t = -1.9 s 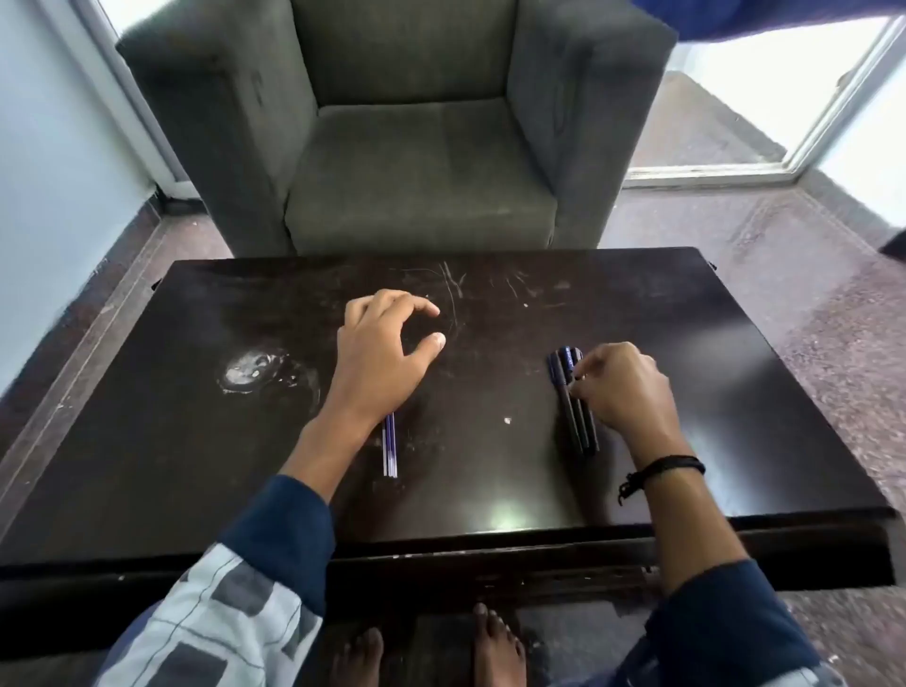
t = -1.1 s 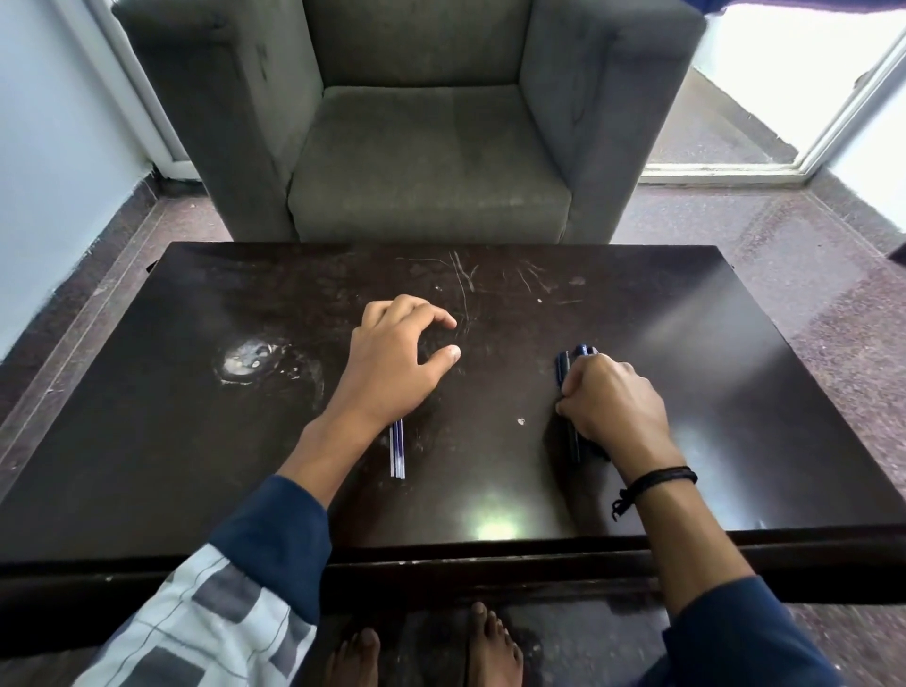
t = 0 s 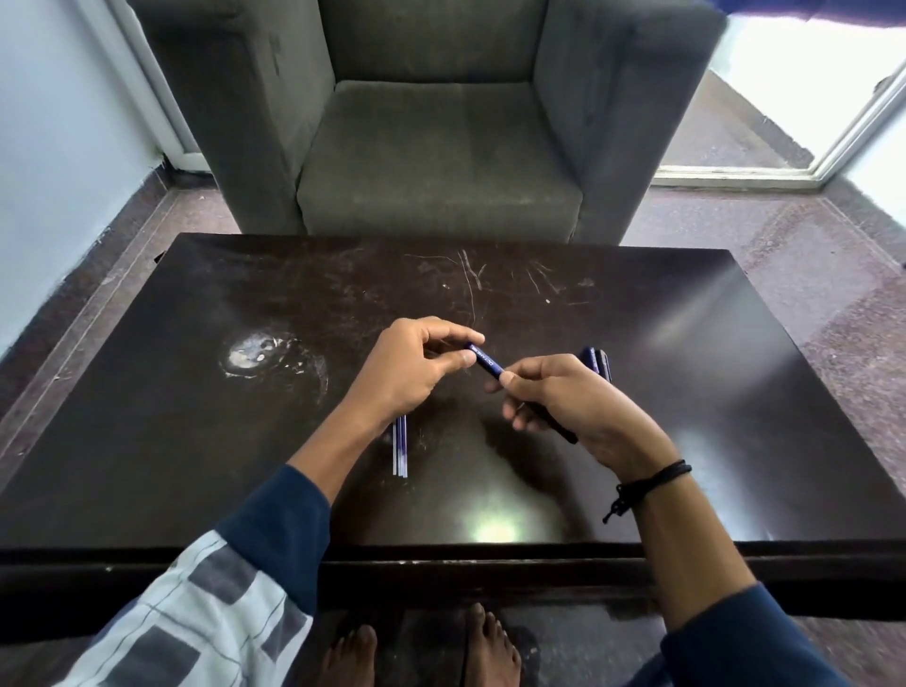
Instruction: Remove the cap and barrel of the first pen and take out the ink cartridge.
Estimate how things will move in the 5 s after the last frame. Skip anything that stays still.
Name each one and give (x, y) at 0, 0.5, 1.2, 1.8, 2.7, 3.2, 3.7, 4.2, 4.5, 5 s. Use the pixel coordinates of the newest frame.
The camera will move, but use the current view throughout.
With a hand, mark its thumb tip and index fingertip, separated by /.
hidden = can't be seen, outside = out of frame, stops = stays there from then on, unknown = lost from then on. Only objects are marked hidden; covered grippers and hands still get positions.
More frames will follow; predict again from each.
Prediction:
black pen barrel: (544, 412) (541, 401) (536, 391) (558, 398) (528, 389) (517, 386) (504, 375) (494, 364) (488, 367) (490, 390)
black pen cap with blue clip: (486, 360) (482, 353) (484, 353) (482, 349) (498, 408) stops
black pen grip section with blue tip: hidden hidden hidden (516, 367) (564, 330) (564, 337) (559, 335) (551, 345) (542, 354) (537, 373)
left hand: (470, 359)/(483, 337) (467, 352)/(479, 340) (468, 352)/(481, 338) (460, 348)/(473, 336) (526, 377)/(518, 381) (521, 402)/(518, 396) (502, 377)/(516, 376) (489, 360)/(494, 372) (483, 360)/(491, 370) (492, 388)/(490, 399)
right hand: (502, 376)/(490, 393) (498, 364)/(495, 392) (500, 358)/(507, 388) (512, 361)/(534, 402) (556, 329)/(544, 340) (554, 322)/(553, 350) (551, 330)/(545, 331) (541, 349)/(540, 334) (541, 345)/(544, 349) (539, 373)/(536, 360)

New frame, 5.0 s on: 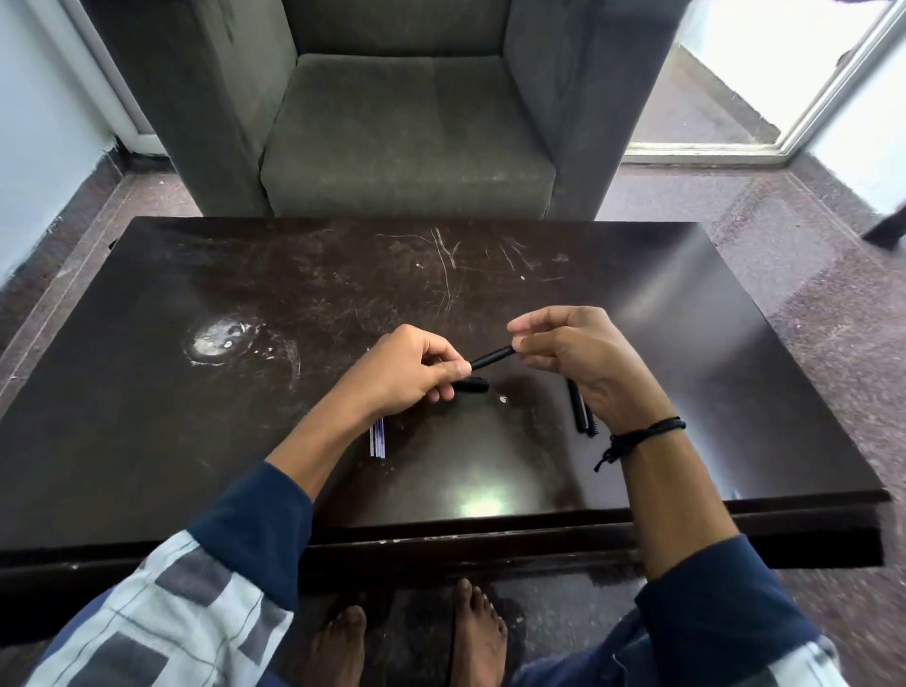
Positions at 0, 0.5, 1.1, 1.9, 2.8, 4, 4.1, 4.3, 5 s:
black pen barrel: (466, 367) (463, 393) (468, 400) (470, 404) (460, 410) (439, 391) (439, 392) (440, 393) (453, 396)
black pen grip section with blue tip: (512, 348) (511, 354) (510, 346) (511, 356) (518, 361) (505, 398) stops
left hand: (468, 365)/(467, 376) (473, 391)/(468, 398) (476, 395)/(476, 402) (489, 400)/(495, 399) (468, 406)/(480, 407) (447, 388)/(452, 388) (448, 389)/(453, 388) (450, 389)/(455, 389) (464, 393)/(466, 391)
right hand: (514, 348)/(510, 335) (511, 349)/(511, 334) (496, 340)/(505, 327) (507, 350)/(506, 325) (522, 350)/(515, 326) (504, 396)/(498, 365) (498, 399)/(500, 366) (501, 389)/(507, 364) (482, 340)/(486, 353)

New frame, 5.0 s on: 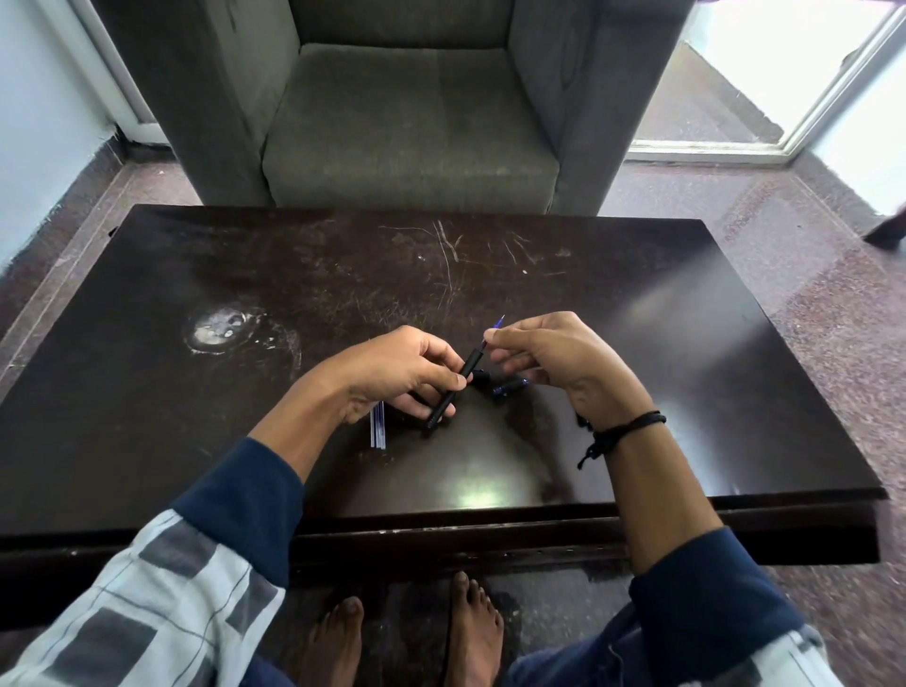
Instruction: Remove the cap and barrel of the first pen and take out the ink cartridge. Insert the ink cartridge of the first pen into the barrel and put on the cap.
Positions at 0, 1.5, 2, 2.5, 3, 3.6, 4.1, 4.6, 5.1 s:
black pen barrel: (454, 388) (460, 423) (461, 422) (461, 422) (461, 422) (461, 422) (461, 422) (436, 407) (398, 369)
blue ink cartridge: (488, 336) (599, 340) (630, 379) (617, 382) stops
left hand: (465, 385)/(468, 383) (479, 399)/(458, 402) (470, 374)/(452, 385) (460, 365)/(448, 374) (410, 344)/(401, 349) (396, 360)/(359, 369) (389, 368)/(361, 374) (421, 337)/(399, 358) (407, 377)/(400, 379)
right hand: (484, 332)/(488, 346) (590, 308)/(592, 315) (613, 347)/(616, 342) (626, 343)/(627, 341) (610, 327)/(614, 327) (595, 326)/(601, 331) (482, 386)/(466, 373) (450, 400)/(432, 385) (435, 363)/(427, 344)

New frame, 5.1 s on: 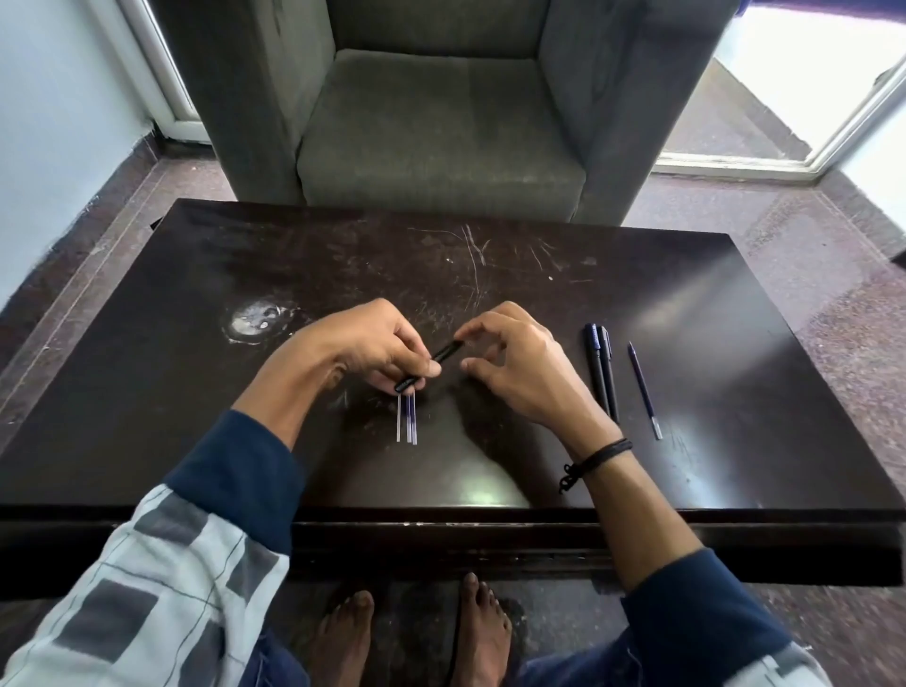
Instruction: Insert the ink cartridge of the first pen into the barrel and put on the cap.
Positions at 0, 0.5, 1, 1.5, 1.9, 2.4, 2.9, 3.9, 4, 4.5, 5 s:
black pen barrel: (428, 367) (364, 337) (373, 336) (374, 339) (373, 338) (372, 337) (370, 335) (411, 360) (411, 360) (415, 365) (418, 360)
blue ink cartridge: (415, 409) (415, 409) (416, 396) (416, 398) (416, 402) (414, 390) (411, 378) (493, 313) (493, 313) (490, 316) (465, 314)
blue ink cartridge: (409, 409) (409, 409) (411, 396) (409, 398) (415, 398) (408, 399) (371, 410) stops
thin pale ink cartridge: (399, 411) (399, 411) (396, 390) (377, 413) stops
left hand: (436, 374)/(428, 376) (367, 347)/(369, 339) (376, 346)/(378, 338) (378, 348)/(380, 338) (378, 346)/(377, 339) (374, 345)/(376, 337) (372, 345)/(374, 337) (411, 371)/(423, 363) (411, 371)/(423, 364) (416, 376)/(428, 367) (420, 371)/(428, 363)
right hand: (463, 363)/(457, 344) (415, 398)/(391, 397) (420, 407)/(402, 414) (423, 406)/(403, 415) (428, 408)/(411, 416) (428, 404)/(401, 410) (427, 388)/(407, 397) (492, 315)/(472, 310) (493, 315)/(473, 308) (485, 320)/(466, 315) (492, 309)/(472, 296)

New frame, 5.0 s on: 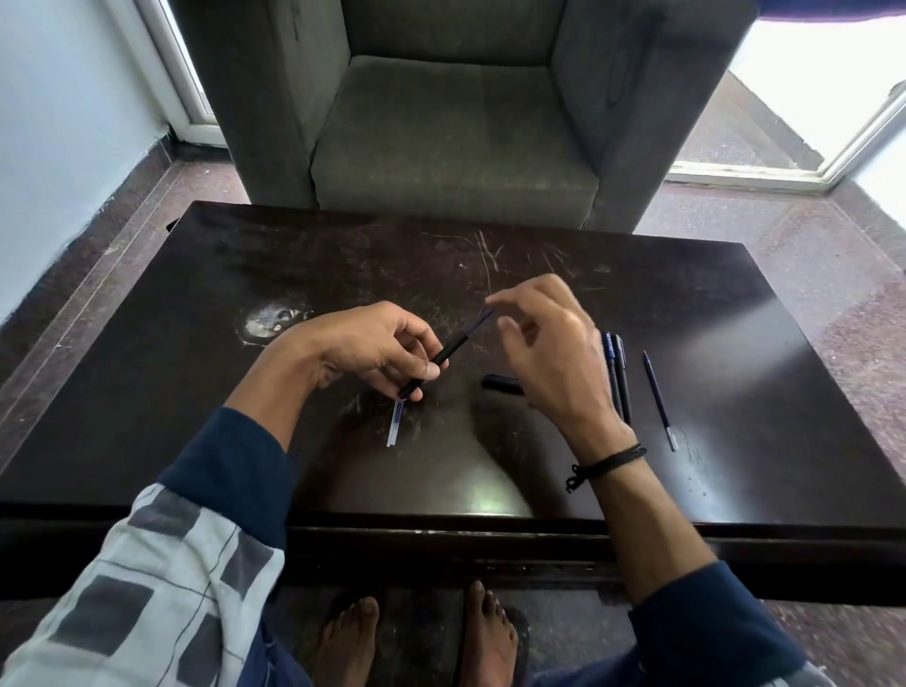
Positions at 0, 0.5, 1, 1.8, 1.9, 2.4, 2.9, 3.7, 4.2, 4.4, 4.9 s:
black pen barrel: (433, 365) (440, 375) (441, 376) (454, 377) (455, 376) (469, 371) (471, 365) (467, 362) (467, 372) stops
black pen grip section with blue tip: (546, 400) (546, 400) (546, 400) (546, 400) (546, 400) (546, 400) (546, 400) (551, 392) (579, 320) (574, 323) (569, 325)
blue ink cartridge: (484, 320) (492, 334) (487, 338) (496, 339) (499, 338) (511, 336) (513, 328) (509, 321) (521, 343) stops
left hand: (435, 377)/(442, 369) (439, 388)/(448, 380) (441, 387)/(448, 378) (464, 385)/(463, 370) (467, 384)/(465, 368) (480, 382)/(479, 366) (479, 376)/(478, 366) (475, 373)/(473, 364) (470, 386)/(476, 372) stops
right hand: (509, 316)/(489, 302) (505, 310)/(498, 324) (500, 317)/(491, 329) (510, 312)/(508, 333) (511, 311)/(512, 333) (522, 312)/(522, 331) (529, 296)/(530, 329) (558, 393)/(548, 382) (577, 327)/(566, 318) (569, 330)/(558, 322) (569, 333)/(556, 325)

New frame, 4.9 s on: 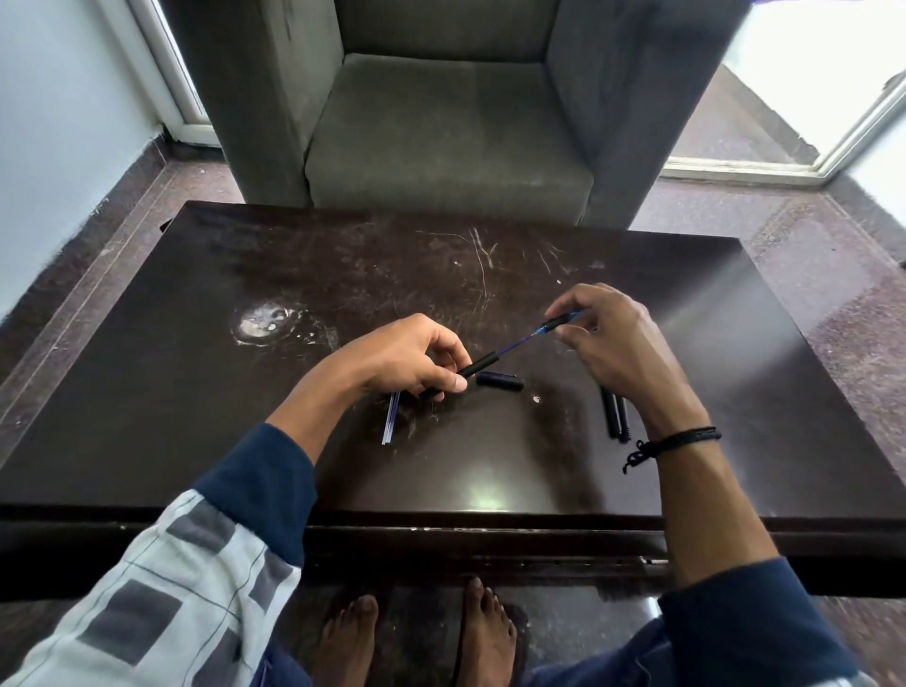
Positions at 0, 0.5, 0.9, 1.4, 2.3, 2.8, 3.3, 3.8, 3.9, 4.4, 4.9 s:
black pen grip section with blue tip: (558, 320) (555, 322) (553, 328) (549, 331) (493, 355) (492, 358) (500, 352) (493, 351) stops
left hand: (463, 386)/(469, 376) (465, 386)/(470, 376) (463, 390)/(468, 381) (461, 389)/(466, 381) (475, 372)/(486, 359) (475, 372)/(481, 360) stops
right hand: (563, 329)/(550, 321) (560, 331)/(547, 323) (555, 336)/(541, 331) (548, 333)/(534, 332) (503, 345)/(497, 352) (496, 339)/(502, 349) (500, 363)/(501, 345) (493, 351)/(495, 350) (497, 359)/(492, 337) (499, 346)/(499, 344) (497, 346)/(499, 345)

